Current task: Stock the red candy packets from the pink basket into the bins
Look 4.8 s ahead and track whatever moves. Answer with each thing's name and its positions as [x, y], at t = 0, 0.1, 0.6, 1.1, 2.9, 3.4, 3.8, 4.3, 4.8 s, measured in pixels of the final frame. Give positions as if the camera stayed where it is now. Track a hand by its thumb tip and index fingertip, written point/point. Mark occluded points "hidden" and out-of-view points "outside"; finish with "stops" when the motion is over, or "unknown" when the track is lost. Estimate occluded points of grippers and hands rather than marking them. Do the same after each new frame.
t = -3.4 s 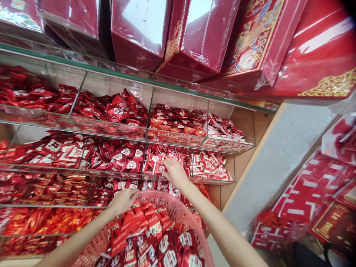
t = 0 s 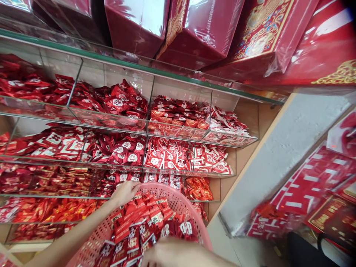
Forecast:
pink plastic basket: [145, 234] [146, 232] [148, 231] [148, 232] [148, 233] [149, 231] [149, 230] [142, 240] [140, 248]
red and white candy packet: [156, 161] [156, 161] [156, 161] [156, 161] [156, 161] [156, 161] [155, 161] [159, 190] outside
right hand: outside/[146, 260] [158, 230]/[156, 224] [175, 166]/[182, 161] [187, 165]/[186, 165] unknown

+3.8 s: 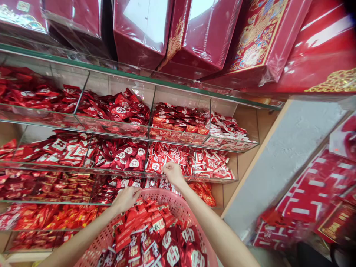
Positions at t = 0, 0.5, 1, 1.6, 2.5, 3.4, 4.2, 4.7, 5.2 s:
pink plastic basket: [150, 238] [144, 249] [142, 257] [144, 246] [149, 236] [142, 241] stops
red and white candy packet: [157, 166] [161, 196] outside hidden hidden hidden hidden hidden hidden
red and white candy packet: hidden hidden hidden hidden [168, 165] [149, 200] [145, 198] [146, 199] [145, 201]
left hand: [141, 190]/[143, 192] [142, 190]/[143, 193] [142, 191]/[144, 192] [142, 190]/[144, 191] [141, 190]/[143, 190] [143, 193]/[141, 199] stops
right hand: [161, 166]/[164, 170] [168, 196]/[172, 199] outside [162, 222]/[162, 227] [169, 158]/[170, 162] [150, 207]/[154, 211] [143, 206]/[145, 209] [145, 209]/[148, 211] [145, 200]/[149, 207]

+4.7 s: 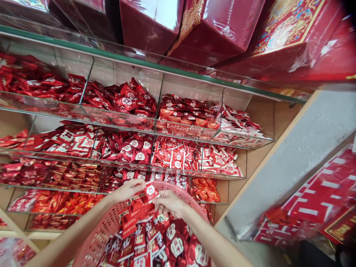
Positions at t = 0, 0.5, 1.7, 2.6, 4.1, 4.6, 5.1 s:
pink plastic basket: [147, 232] [147, 233] [147, 233] [146, 233] [148, 243] [150, 232] [152, 227]
red and white candy packet: [151, 191] [151, 194] [146, 201] [148, 199] outside hidden hidden
right hand: [151, 202]/[153, 203] [151, 193]/[154, 199] [143, 197]/[149, 201] [146, 190]/[147, 197] [162, 263]/[167, 257] unknown

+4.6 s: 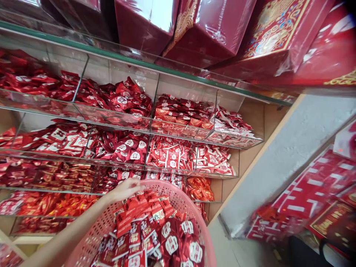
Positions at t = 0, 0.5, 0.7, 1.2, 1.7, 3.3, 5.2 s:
pink plastic basket: [145, 231] [146, 227] [148, 226] [149, 225] [150, 226] [146, 231] [145, 234]
red and white candy packet: [173, 160] [173, 160] [173, 160] [173, 160] [174, 163] hidden [166, 247]

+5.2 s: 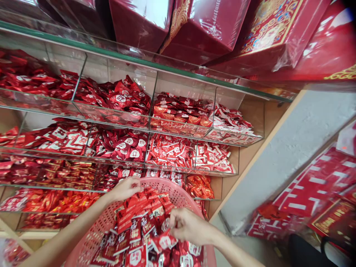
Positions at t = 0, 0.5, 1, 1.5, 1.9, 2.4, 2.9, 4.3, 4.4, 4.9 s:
pink plastic basket: [145, 230] [145, 225] [148, 222] [148, 221] [148, 223] [147, 226] [143, 232] [143, 231] [143, 230] [145, 227]
red and white candy packet: hidden hidden hidden hidden [181, 161] [170, 169] [160, 200] hidden hidden hidden
right hand: [174, 232]/[173, 230] [162, 252]/[157, 248] [185, 147]/[186, 155] [186, 146]/[184, 150] [188, 157]/[186, 158] [178, 165]/[178, 168] [161, 189]/[164, 193] [158, 258]/[159, 254] [155, 263]/[155, 259] [168, 180]/[168, 182]

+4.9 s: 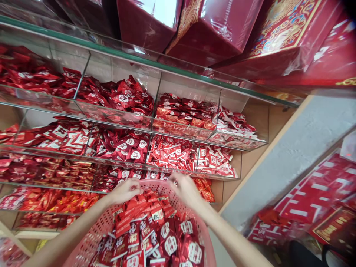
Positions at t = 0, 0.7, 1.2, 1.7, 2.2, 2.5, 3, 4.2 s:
red and white candy packet: hidden [178, 152] [179, 151] [180, 153] [181, 154] [181, 161] [149, 196] [147, 194]
right hand: [170, 183]/[169, 185] [177, 153]/[180, 147] [179, 154]/[180, 147] [179, 156]/[180, 149] [180, 156]/[181, 149] [181, 164]/[182, 153] [153, 204]/[147, 185] [157, 188]/[156, 193]

